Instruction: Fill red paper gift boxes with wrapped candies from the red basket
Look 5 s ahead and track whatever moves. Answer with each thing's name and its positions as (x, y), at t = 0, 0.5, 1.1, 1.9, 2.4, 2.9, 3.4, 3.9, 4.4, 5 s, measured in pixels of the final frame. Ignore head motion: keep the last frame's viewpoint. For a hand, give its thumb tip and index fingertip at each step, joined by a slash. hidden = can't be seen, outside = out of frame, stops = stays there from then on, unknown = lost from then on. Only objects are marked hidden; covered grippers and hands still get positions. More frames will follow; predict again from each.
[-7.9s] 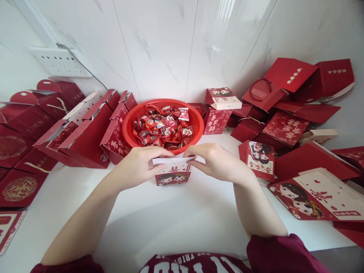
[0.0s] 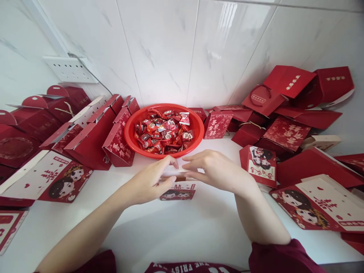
red and white cartoon couple gift box: (177, 187) (173, 184) (171, 187) (172, 185) (172, 182) (170, 181) (171, 180) (171, 179) (176, 187) (179, 191)
small red wrapped candy: hidden hidden hidden hidden hidden hidden (172, 147) (178, 140) (162, 193) (162, 193)
left hand: (173, 178)/(176, 171) (169, 167)/(173, 174) (164, 177)/(171, 182) (161, 178)/(179, 166) (153, 178)/(181, 162) (158, 180)/(182, 159) (167, 188)/(180, 160) (167, 188)/(180, 159) (173, 204)/(188, 171) (175, 210)/(191, 177)
right hand: (187, 172)/(185, 176) (183, 166)/(186, 174) (176, 182)/(174, 183) (181, 181)/(174, 176) (190, 159)/(188, 164) (170, 145)/(162, 141) (173, 153)/(169, 150) (175, 144)/(171, 135) (183, 172)/(175, 168) (181, 141)/(179, 146)

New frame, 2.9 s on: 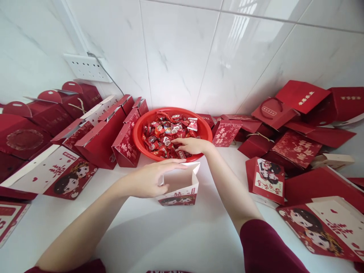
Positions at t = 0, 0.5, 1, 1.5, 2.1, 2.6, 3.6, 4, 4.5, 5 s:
red and white cartoon couple gift box: (179, 187) (180, 186) (180, 185) (185, 194) (189, 198) (188, 196) (187, 200) (185, 200) (184, 185) (182, 184)
small red wrapped candy: hidden (179, 151) (187, 145) (170, 199) (170, 199) (170, 199) (170, 199) hidden hidden hidden
long red wrapped candy: hidden hidden hidden hidden hidden (183, 147) (206, 163) (175, 201) hidden hidden
left hand: (166, 184)/(192, 165) (176, 194)/(190, 166) (176, 194)/(190, 165) (182, 212)/(199, 178) (185, 219)/(202, 185) (184, 218)/(201, 183) (181, 220)/(199, 185) (180, 217)/(197, 183) (184, 195)/(196, 170) (182, 193)/(194, 169)
right hand: (178, 148)/(170, 144) (180, 157)/(176, 154) (185, 149)/(181, 139) (197, 180)/(188, 174) (190, 145)/(187, 150) (184, 153)/(183, 152) (206, 166)/(201, 153) (198, 181)/(192, 177) (190, 144)/(184, 148) (182, 149)/(178, 151)

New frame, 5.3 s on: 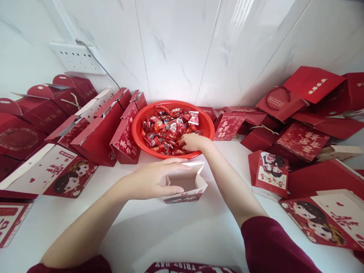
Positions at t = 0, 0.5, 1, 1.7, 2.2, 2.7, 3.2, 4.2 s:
red and white cartoon couple gift box: (185, 184) (185, 189) (187, 190) (188, 191) (190, 189) (187, 185) (185, 180) (182, 180)
orange-red wrapped candy: (182, 143) (188, 138) (185, 175) (186, 176) (188, 186) hidden hidden hidden
left hand: (184, 192)/(195, 167) (185, 193)/(196, 168) (184, 192)/(192, 170) (184, 192)/(193, 174) (177, 185)/(186, 166) (170, 183)/(176, 159) (170, 169)/(168, 167) (170, 177)/(173, 171)
right hand: (184, 148)/(179, 150) (192, 142)/(189, 137) (194, 177)/(189, 185) (193, 174)/(190, 182) (203, 184)/(195, 159) (201, 178)/(192, 164) (205, 171)/(203, 173) (190, 170)/(188, 179)

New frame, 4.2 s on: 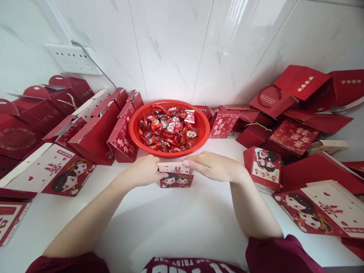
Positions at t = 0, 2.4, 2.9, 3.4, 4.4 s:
red and white cartoon couple gift box: (176, 174) (79, 176) stops
red and white cartoon couple gift box: (321, 209) (349, 208) (278, 182) stops
large red gift box with handle slot: hidden outside outside outside (361, 225)
left hand: (166, 174)/(169, 168) (195, 190)/(205, 179) (191, 192)/(201, 184) (192, 194)/(204, 186) (233, 232)/(246, 224)
right hand: (184, 165)/(183, 175) (340, 222)/outside (283, 213)/(295, 202) outside (286, 203)/(285, 202)

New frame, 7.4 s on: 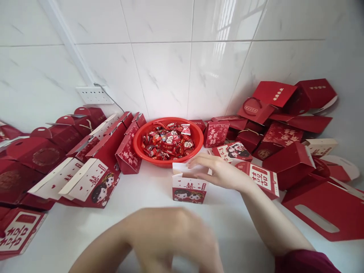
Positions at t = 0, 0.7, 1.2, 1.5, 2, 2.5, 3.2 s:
red and white cartoon couple gift box: (189, 186) (183, 189) (184, 192) (184, 192) (181, 192) (179, 189) (175, 181)
left hand: outside (180, 176)/(184, 170) (176, 178)/(188, 182) (179, 184)/(190, 180) (175, 178)/(179, 184) (165, 178)/(185, 180) (158, 173)/(176, 167)
right hand: (197, 174)/(189, 168) (192, 172)/(187, 170) (193, 172)/(192, 177) (195, 178)/(187, 183) (190, 182)/(192, 185) (194, 183)/(194, 186) (187, 148)/(187, 152)

